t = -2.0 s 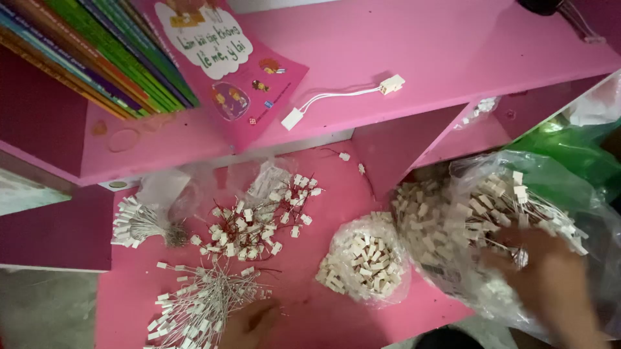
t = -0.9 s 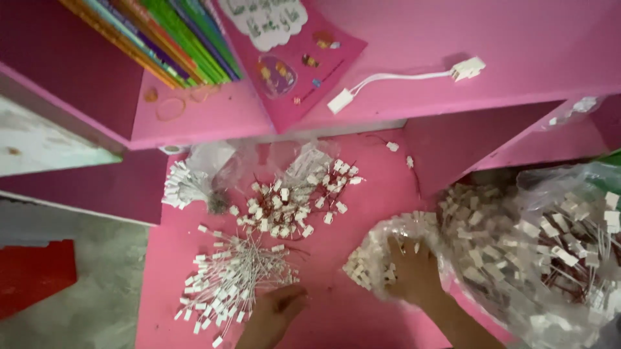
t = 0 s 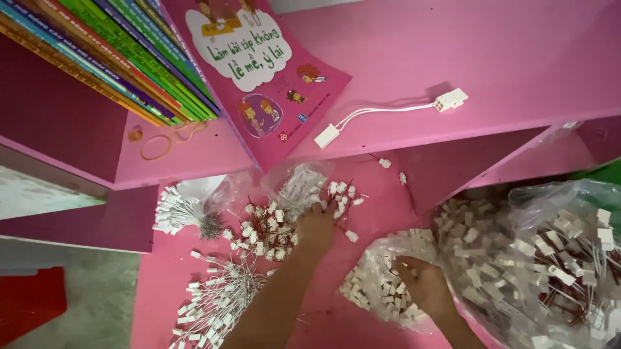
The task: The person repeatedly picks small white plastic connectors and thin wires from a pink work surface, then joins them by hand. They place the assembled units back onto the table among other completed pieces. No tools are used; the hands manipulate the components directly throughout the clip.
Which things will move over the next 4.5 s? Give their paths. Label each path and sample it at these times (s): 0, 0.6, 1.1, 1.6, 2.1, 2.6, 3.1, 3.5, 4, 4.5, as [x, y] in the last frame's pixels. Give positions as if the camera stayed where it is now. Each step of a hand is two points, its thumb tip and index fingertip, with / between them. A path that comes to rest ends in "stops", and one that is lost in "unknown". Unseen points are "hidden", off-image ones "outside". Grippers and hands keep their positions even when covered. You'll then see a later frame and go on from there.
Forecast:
handful of white connector housings: [402, 271] [410, 281] [391, 284] [379, 283] [376, 306] [376, 310] [376, 314] [375, 321] [371, 317] [363, 333]
white connector with red wires: hidden hidden hidden hidden hidden [341, 308] [328, 331] outside outside outside
clump of red-wired white connectors: [341, 201] [341, 237] [348, 233] [345, 241] stops
left hand: [326, 229]/[330, 203] [314, 236]/[322, 232] [321, 233]/[314, 227] [345, 267]/[351, 257] [349, 277]/[352, 278] [337, 269]/[345, 268] [349, 304]/[349, 313] [341, 324]/[351, 326] [327, 318]/[332, 328] [323, 315]/[334, 320]
right hand: [397, 266]/[400, 258] [412, 258]/[397, 253] [389, 256]/[376, 250] [365, 251]/[361, 271] [347, 290]/[351, 289] [337, 323]/[343, 305] [362, 286]/[352, 288] [353, 295]/[345, 299] [367, 289]/[346, 280] [347, 295]/[331, 300]

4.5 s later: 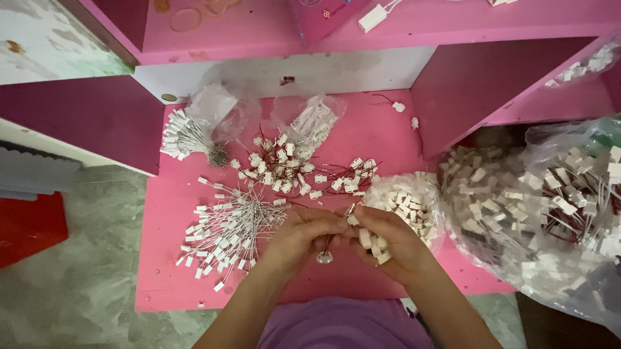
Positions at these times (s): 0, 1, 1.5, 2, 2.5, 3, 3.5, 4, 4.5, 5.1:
handful of white connector housings: [375, 244] [385, 239] [381, 239] [372, 235] [368, 240] [387, 239] [393, 275] [388, 278] [386, 277] [392, 281]
white connector with red wires: [325, 256] [313, 258] [311, 263] [313, 260] [314, 262] [338, 237] [347, 282] [340, 283] stops
left hand: [339, 225]/[348, 232] [339, 233]/[343, 243] [340, 237]/[346, 244] [341, 228]/[344, 240] [338, 231]/[347, 240] [291, 202]/[288, 203] [300, 199]/[299, 192] [310, 135]/[313, 130] [298, 147]/[308, 129] [299, 142]/[302, 137]
right hand: [362, 211]/[345, 217] [371, 209]/[361, 213] [367, 205]/[365, 213] [357, 210]/[358, 213] [353, 210]/[355, 215] [376, 214]/[373, 215] [382, 249]/[377, 249] [378, 256]/[373, 258] [376, 253]/[371, 260] [382, 251]/[374, 259]

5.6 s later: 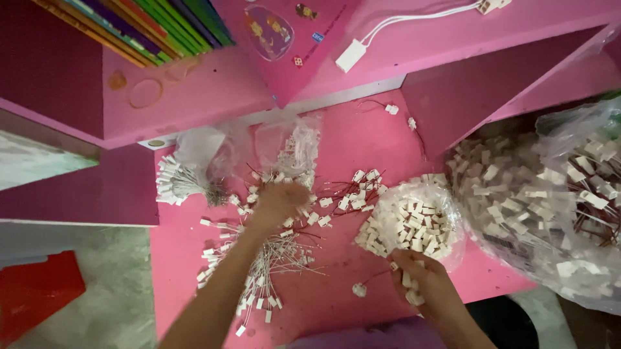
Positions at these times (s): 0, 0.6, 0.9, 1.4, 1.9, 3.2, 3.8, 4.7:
handful of white connector housings: [410, 286] [407, 280] [398, 279] [375, 269] [370, 277] [369, 283] [339, 301] [349, 278]
white connector with red wires: [360, 289] [356, 286] [352, 288] hidden hidden [333, 308] [321, 347] [316, 305]
pile of white-wired connectors: [254, 267] [254, 267] [254, 267] [254, 267] [254, 267] [254, 267] [218, 286] [242, 269]
left hand: [308, 197]/[307, 193] [326, 229]/[331, 223] [329, 228]/[328, 217] [337, 252]/[338, 243] [338, 269]/[338, 254] [286, 296]/[283, 301] [271, 269]/[267, 254] [243, 241]/[235, 251]
right hand: [398, 255]/[391, 262] [392, 250]/[387, 257] [382, 251]/[378, 256] [360, 243]/[355, 246] [355, 246]/[356, 252] [345, 259]/[344, 265] [310, 290]/[316, 299] [323, 256]/[322, 256]

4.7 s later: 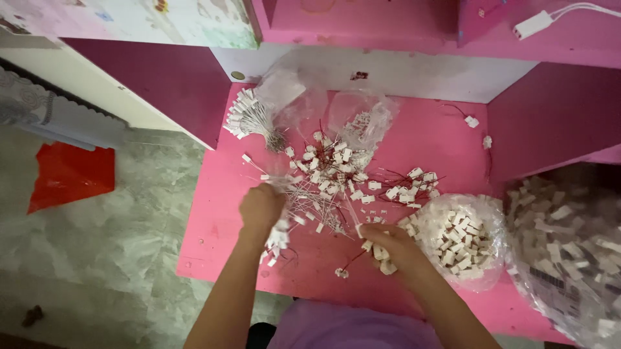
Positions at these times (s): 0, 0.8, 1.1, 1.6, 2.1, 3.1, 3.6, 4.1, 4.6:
handful of white connector housings: [382, 258] [386, 269] [380, 270] [416, 246] [415, 248] [420, 249] [416, 245] [410, 248] [428, 263]
white connector with red wires: [343, 271] [355, 315] [348, 302] [375, 275] [367, 260] [371, 258] [378, 262] [384, 265] [388, 268]
white connector with white wires: hidden [355, 239] [352, 239] [340, 266] [333, 284] [316, 291] [330, 291] [343, 287] [363, 272]
left hand: [283, 193]/[272, 200] [353, 226]/[358, 225] [342, 201]/[347, 199] [374, 242]/[377, 241] [378, 234]/[382, 242] [377, 246]/[374, 252] [389, 241]/[383, 244] [387, 237]/[378, 248] [360, 225]/[355, 223]
right hand: [365, 229]/[360, 231] [368, 239]/[362, 248] [359, 249]/[352, 253] [401, 217]/[392, 217] [399, 221]/[391, 223] [408, 215]/[395, 223] [401, 215]/[391, 221] [398, 218]/[388, 227] [415, 237]/[409, 248]

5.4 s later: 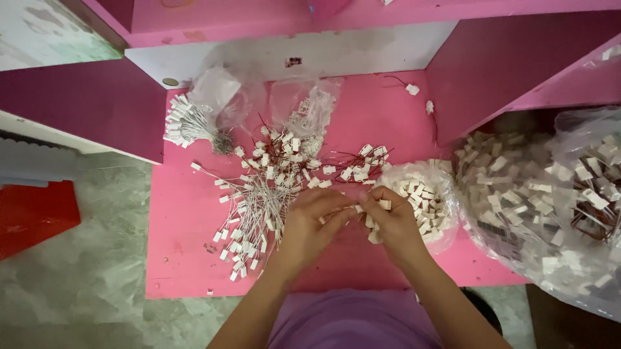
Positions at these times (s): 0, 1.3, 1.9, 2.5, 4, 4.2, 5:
handful of white connector housings: [376, 225] [387, 241] [383, 238] [363, 221] [385, 225] [381, 227] [380, 228]
white connector with red wires: hidden hidden [327, 159] [337, 193] [333, 252] [331, 254] [323, 262]
left hand: [350, 213]/[352, 198] [289, 185]/[288, 183] [319, 161]/[323, 153] [327, 187]/[332, 184] [351, 206]/[339, 215] [350, 207]/[342, 216] [349, 219]/[348, 232]
right hand: [362, 195]/[364, 208] [387, 209]/[373, 221] [373, 201]/[362, 215] [353, 196]/[343, 205] [370, 193]/[359, 196] [368, 194]/[357, 196] [363, 194]/[355, 201]

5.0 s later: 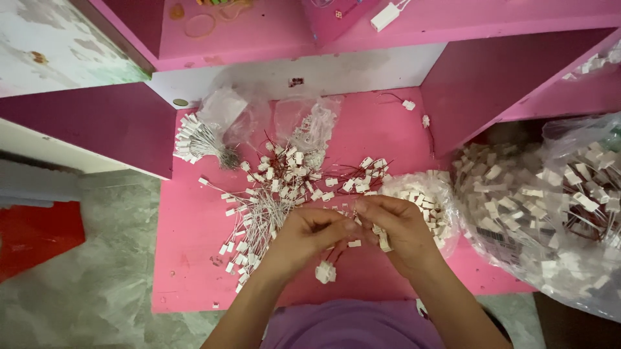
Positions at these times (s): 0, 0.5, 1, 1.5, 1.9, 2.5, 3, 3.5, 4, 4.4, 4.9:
handful of white connector housings: [381, 238] [385, 244] [383, 246] [390, 244] [387, 245] [392, 243] [388, 242] [385, 244] [382, 248] [392, 241] [395, 239]
white connector with red wires: [326, 271] [309, 275] [321, 263] [310, 269] [310, 272] [308, 267] [311, 267] [313, 267] [311, 265] [327, 251] [337, 241]
left hand: [351, 228]/[350, 241] [337, 235]/[341, 241] [340, 223]/[346, 229] [334, 238]/[339, 242] [336, 234]/[339, 243] [336, 231]/[340, 239] [335, 227]/[338, 235] [339, 229]/[339, 236] [344, 233]/[346, 239] [336, 215]/[336, 222] [313, 219]/[307, 214]
right hand: [364, 205]/[356, 211] [366, 215]/[351, 201] [363, 216]/[360, 216] [370, 213]/[357, 212] [368, 214]/[358, 217] [371, 214]/[360, 217] [368, 209]/[359, 214] [365, 211]/[356, 213] [358, 215]/[349, 220] [371, 210]/[366, 211] [382, 206]/[372, 216]

